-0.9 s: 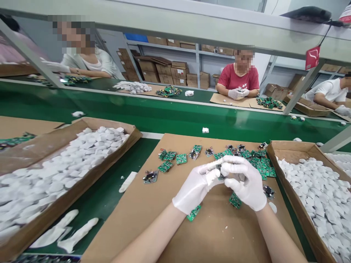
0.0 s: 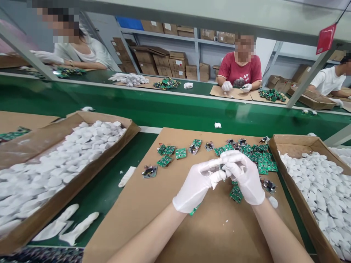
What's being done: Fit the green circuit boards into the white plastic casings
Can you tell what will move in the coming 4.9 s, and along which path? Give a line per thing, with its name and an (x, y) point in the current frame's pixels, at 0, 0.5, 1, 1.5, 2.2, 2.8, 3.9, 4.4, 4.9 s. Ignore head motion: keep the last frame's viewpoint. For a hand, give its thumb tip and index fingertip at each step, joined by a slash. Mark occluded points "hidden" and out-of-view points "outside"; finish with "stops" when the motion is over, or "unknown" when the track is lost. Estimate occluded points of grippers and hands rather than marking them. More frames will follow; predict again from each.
green circuit board: (222, 168) (220, 170) (221, 173) (220, 171) (221, 171) (221, 174) hidden (214, 180) (223, 176)
white plastic casing: (228, 170) (225, 170) (226, 175) (225, 173) (225, 171) (220, 169) (214, 174) (215, 175) (216, 177)
left hand: (229, 172)/(231, 163) (227, 171)/(224, 177) (227, 173)/(228, 175) (229, 177)/(227, 175) (230, 177)/(224, 178) (223, 168)/(218, 178) (218, 168)/(216, 178) (221, 172)/(216, 182) (214, 169)/(211, 189)
right hand: (227, 162)/(224, 164) (228, 165)/(218, 163) (235, 160)/(223, 153) (227, 170)/(217, 157) (226, 163)/(217, 163) (224, 162)/(218, 155) (214, 183)/(208, 164) unknown

